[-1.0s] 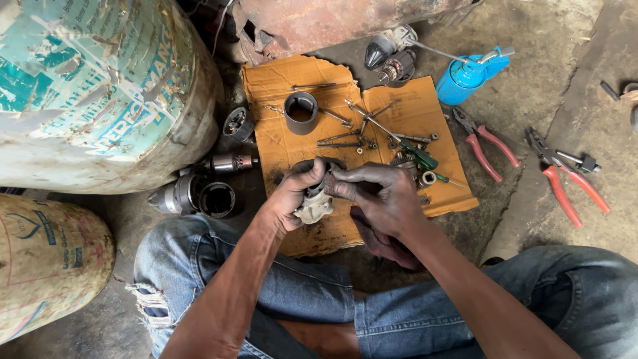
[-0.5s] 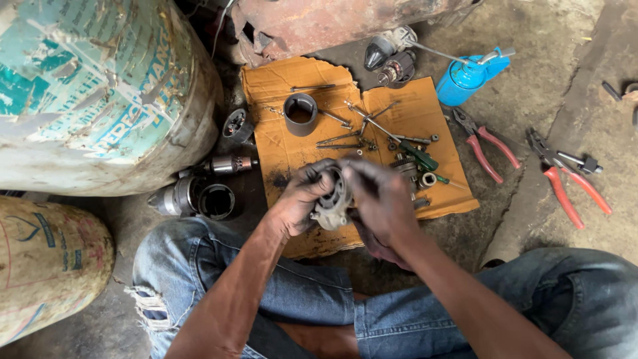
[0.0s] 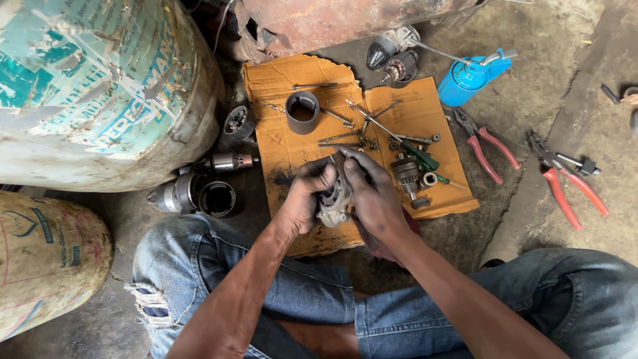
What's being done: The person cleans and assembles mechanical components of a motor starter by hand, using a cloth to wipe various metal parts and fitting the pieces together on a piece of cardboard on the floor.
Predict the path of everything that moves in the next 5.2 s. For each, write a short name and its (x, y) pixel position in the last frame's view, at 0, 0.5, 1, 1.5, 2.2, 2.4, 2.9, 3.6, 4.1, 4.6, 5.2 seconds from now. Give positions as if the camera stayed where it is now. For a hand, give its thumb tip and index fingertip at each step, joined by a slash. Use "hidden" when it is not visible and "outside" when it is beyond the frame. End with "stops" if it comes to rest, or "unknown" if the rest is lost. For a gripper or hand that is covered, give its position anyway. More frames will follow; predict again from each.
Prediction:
gray metal gear housing: (334, 197) (329, 186) (327, 179) (329, 182) (332, 187) (335, 194) (337, 189) (344, 202) (351, 217) (346, 195) (340, 187)
dirty dark red cloth: (380, 244) (380, 244) (380, 244) (380, 244) (380, 244) (380, 244) (380, 244) (380, 244) (380, 244) (398, 250) (343, 190)
flat brown abrasive strip: (339, 162) (338, 163) (336, 158) (341, 162) (347, 154) (344, 153) (341, 147) (345, 162) (350, 160) (375, 184) (338, 157)
left hand: (331, 165)/(344, 167) (337, 164)/(340, 168) (329, 153)/(341, 163) (331, 155)/(348, 168) (327, 151)/(343, 163) (329, 153)/(341, 164) (331, 151)/(344, 161) (341, 164)/(349, 170) (356, 200)/(349, 182) (349, 207)/(347, 188) (343, 191)/(344, 177)
right hand: (348, 160)/(337, 149) (349, 165)/(347, 161) (349, 164)/(344, 157) (350, 171)/(347, 155) (349, 164)/(345, 162) (349, 159)/(343, 154) (349, 152)/(341, 150) (352, 164)/(346, 159) (355, 170)/(350, 161) (381, 236)/(391, 204) (353, 191)/(340, 181)

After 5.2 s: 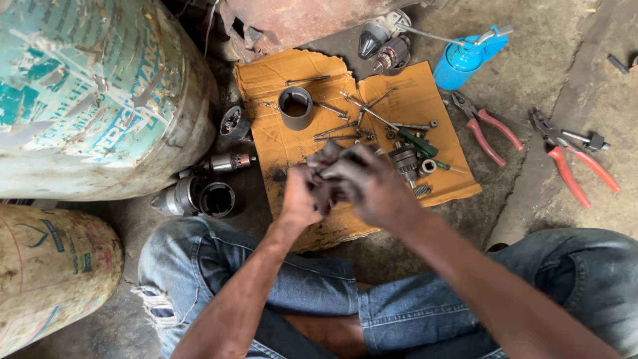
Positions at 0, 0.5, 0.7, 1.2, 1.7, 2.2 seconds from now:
gray metal gear housing: (335, 182) (329, 177) (327, 174) (319, 176) (311, 177) (312, 170)
dirty dark red cloth: (334, 184) (342, 172) (378, 171) (332, 189) (336, 181) (331, 187)
flat brown abrasive strip: (330, 153) (323, 140) hidden hidden hidden hidden
left hand: (339, 186)/(339, 172) (333, 185)/(328, 170) (326, 166)/(320, 161) (313, 146)/(330, 153) (311, 148)/(323, 148) (307, 149)/(318, 150)
right hand: (347, 185)/(333, 176) (334, 182)/(333, 170) (368, 166)/(364, 150) (342, 181)/(339, 176) (330, 204)/(331, 187) (322, 203)/(322, 193)

